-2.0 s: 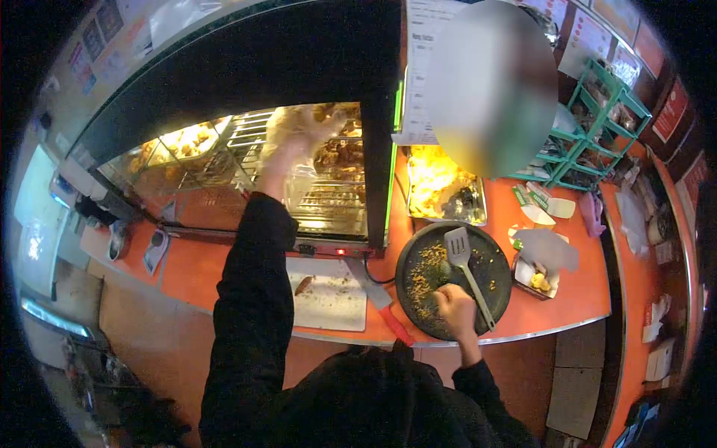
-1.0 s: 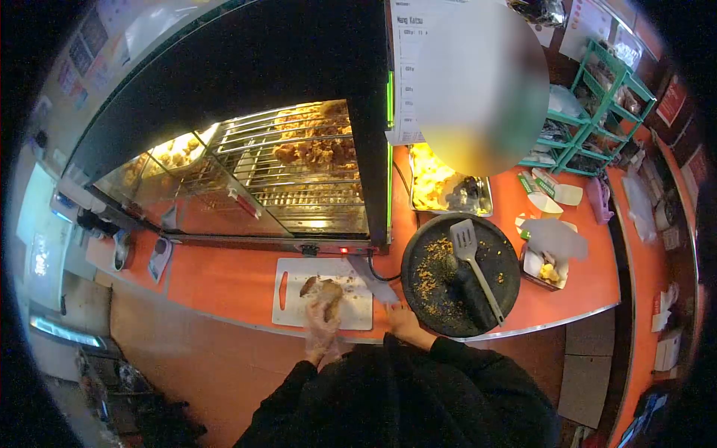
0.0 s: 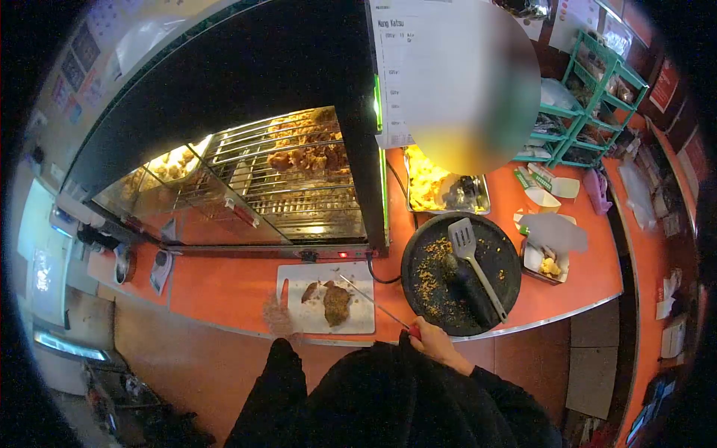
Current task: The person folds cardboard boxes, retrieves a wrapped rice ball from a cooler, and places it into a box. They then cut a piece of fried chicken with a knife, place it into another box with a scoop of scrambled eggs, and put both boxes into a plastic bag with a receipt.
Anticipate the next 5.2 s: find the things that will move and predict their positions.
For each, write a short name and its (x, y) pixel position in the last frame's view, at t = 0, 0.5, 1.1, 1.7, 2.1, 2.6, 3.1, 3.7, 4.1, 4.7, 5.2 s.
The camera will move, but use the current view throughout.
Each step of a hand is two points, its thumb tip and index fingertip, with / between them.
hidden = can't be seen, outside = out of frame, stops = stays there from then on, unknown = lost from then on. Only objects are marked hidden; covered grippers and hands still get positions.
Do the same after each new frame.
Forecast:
piece of fried chicken: (336, 304) (336, 304) (339, 302) (338, 304) (338, 304) (338, 304) (330, 313) (333, 314) (331, 312) (343, 297) (355, 285)
red-handled knife: (384, 311) (379, 314) (350, 300) (341, 311) (339, 311) (331, 321) (337, 312) (349, 306) (356, 310) (375, 302) (362, 298)
left hand: (287, 307)/(279, 292) (305, 298)/(295, 290) (338, 312)/(325, 296) (315, 289)/(308, 288) (315, 294)/(313, 294) (317, 311)/(315, 309) (334, 298)/(334, 294) (335, 281)/(336, 281) (340, 305)/(337, 295) (341, 314)/(346, 300) (364, 298)/(367, 270)
right hand: (411, 337)/(416, 325) (406, 337)/(413, 325) (394, 325)/(400, 322) (352, 304)/(356, 302) (354, 316)/(356, 311) (348, 327)/(351, 322) (350, 316)/(357, 313) (359, 309)/(362, 306) (367, 315)/(376, 314) (396, 325)/(405, 328) (374, 311)/(375, 306)

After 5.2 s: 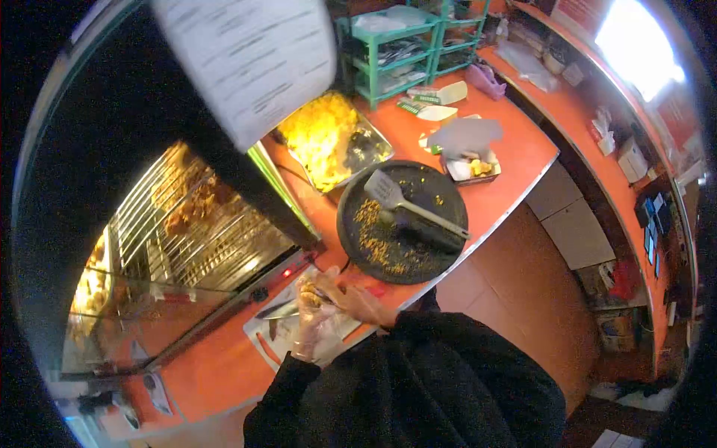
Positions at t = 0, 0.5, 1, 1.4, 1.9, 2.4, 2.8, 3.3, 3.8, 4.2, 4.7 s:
piece of fried chicken: (313, 295) (425, 104) (471, 132) hidden hidden hidden hidden hidden (474, 138) stops
left hand: (328, 302)/(314, 274) (432, 101)/(438, 94) (483, 117)/(480, 115) (468, 100)/(469, 101) (283, 313)/(302, 268) (220, 382)/(210, 346) (179, 290)/(168, 300) (226, 254)/(217, 253) (399, 145)/(381, 149) (454, 165)/(451, 148) (460, 163)/(456, 143)
right hand: (347, 304)/(345, 299) (487, 131)/(485, 115) (498, 150)/(494, 142) (492, 137)/(494, 124) (312, 249)/(308, 239) (209, 240)/(212, 235) (247, 267)/(229, 242) (494, 133)/(499, 124) (495, 143)/(494, 138) (496, 161)/(498, 154) (500, 154)/(500, 142)

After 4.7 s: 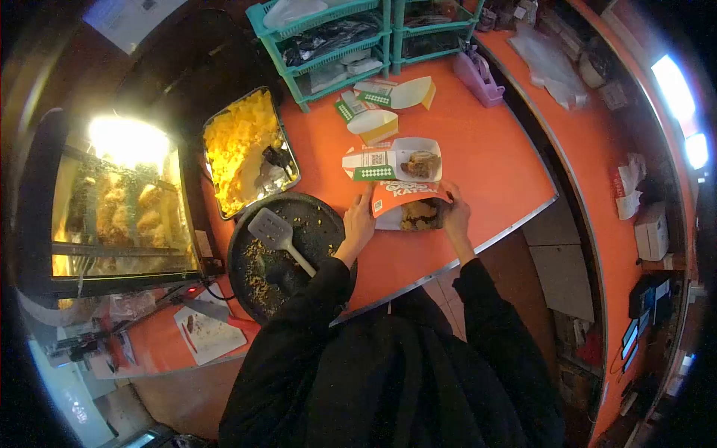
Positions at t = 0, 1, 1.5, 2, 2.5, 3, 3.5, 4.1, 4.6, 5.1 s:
red Mang Katsu box: (409, 207) (418, 220) (407, 228) (399, 232) (403, 235) (405, 223) (426, 208) (435, 200) stops
left hand: (371, 209)/(369, 182) (386, 216)/(384, 198) (403, 237)/(379, 206) (418, 254)/(393, 203) (420, 232)/(417, 203) (414, 243)/(415, 208) (422, 241)/(426, 209) (435, 234)/(433, 207) (436, 231)/(431, 205) (433, 230)/(425, 205)
right hand: (443, 201)/(448, 184) (445, 215)/(448, 195) (425, 229)/(424, 199) (433, 237)/(423, 197) (446, 246)/(428, 196) (444, 235)/(433, 208) (455, 215)/(452, 187) (494, 78)/(493, 84) (504, 102)/(503, 109) (434, 224)/(438, 235)

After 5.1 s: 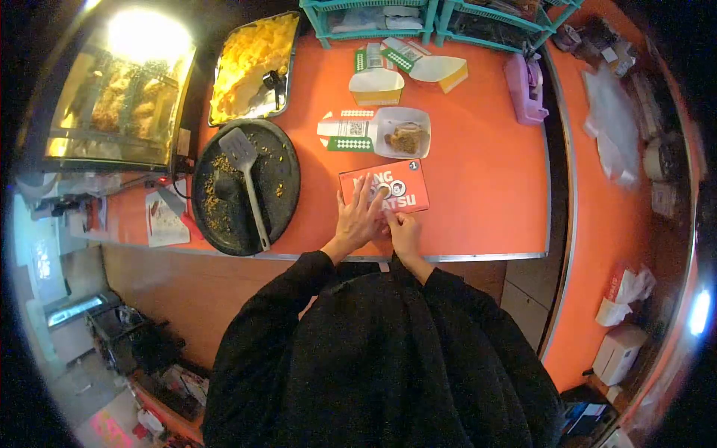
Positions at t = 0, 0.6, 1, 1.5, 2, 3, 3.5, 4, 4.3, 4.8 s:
piece of fried chicken: (404, 138) (404, 138) (404, 138) (383, 181) (378, 188) hidden hidden hidden hidden hidden
red Mang Katsu box: (384, 189) (392, 190) (395, 158) stops
small white and green box: (391, 132) (391, 132) (388, 129) (372, 173) (375, 181) (387, 197) (379, 194) (375, 191) (400, 147) (400, 147)
left hand: (381, 217)/(383, 189) (381, 220)/(377, 188) (338, 136)/(334, 137) (329, 132)/(317, 126) (338, 164)/(349, 135) (373, 215)/(371, 208) (355, 214)/(367, 199) (361, 219)/(335, 186) (379, 180)/(368, 160) (496, 164)/(474, 132)
right hand: (387, 212)/(388, 224) (420, 214)/(431, 223) (423, 134)/(429, 137) (401, 205)/(408, 205) (409, 156)/(408, 138) (420, 195)/(413, 194) (413, 199)/(408, 198) (402, 193)/(419, 171) (442, 158)/(445, 143) (613, 131)/(616, 132)

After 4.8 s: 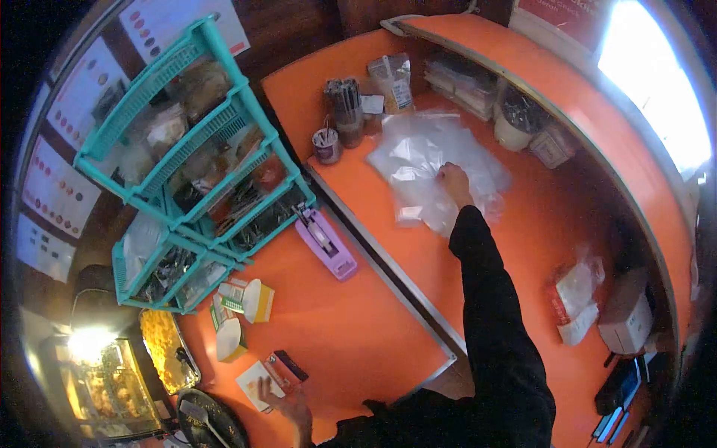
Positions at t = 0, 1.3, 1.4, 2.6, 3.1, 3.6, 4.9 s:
clear plastic carrier bag: (431, 174) (369, 331) (343, 351) outside outside (281, 444) (309, 441)
left hand: (298, 384)/(265, 378) (379, 297)/(401, 260) (374, 314)/(385, 279) outside outside outside outside/(262, 445)
right hand: (437, 176)/(441, 172) (415, 265)/(433, 275) (396, 293)/(414, 301) (314, 408)/(319, 402) (285, 407)/(293, 406) (304, 357)/(308, 356) (354, 391)/(352, 391)

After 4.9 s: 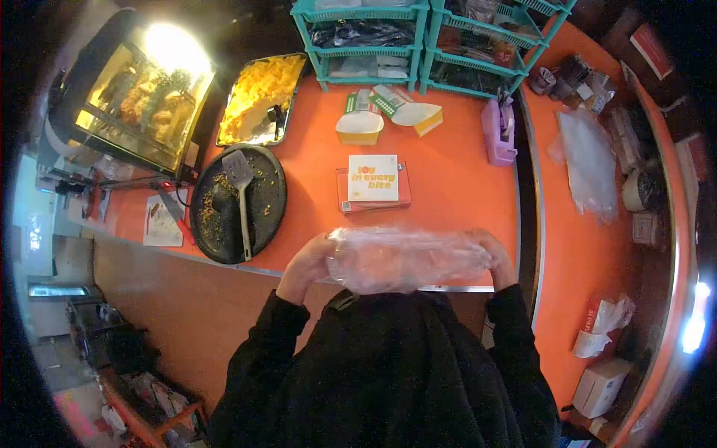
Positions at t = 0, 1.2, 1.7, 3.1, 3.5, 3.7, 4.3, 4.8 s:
red Mang Katsu box: (373, 198) (373, 198) (379, 209) (358, 179) stops
small white and green box: (373, 178) (373, 178) (384, 193) (361, 176) stops
clear plastic carrier bag: (406, 258) (395, 229) (395, 229) (379, 205) (376, 172) (367, 169) stops
left hand: (333, 238)/(345, 232) (363, 222)/(349, 202) (367, 201)/(339, 194) (293, 182)/(285, 165) (294, 165)/(289, 132) (251, 130)/(245, 114) (251, 116)/(250, 110) (301, 75)/(283, 49)
right hand: (469, 241)/(461, 243) (412, 184)/(412, 181) (392, 179)/(398, 164) (463, 160)/(466, 164) (435, 124)/(437, 118) (362, 2)/outside outside outside

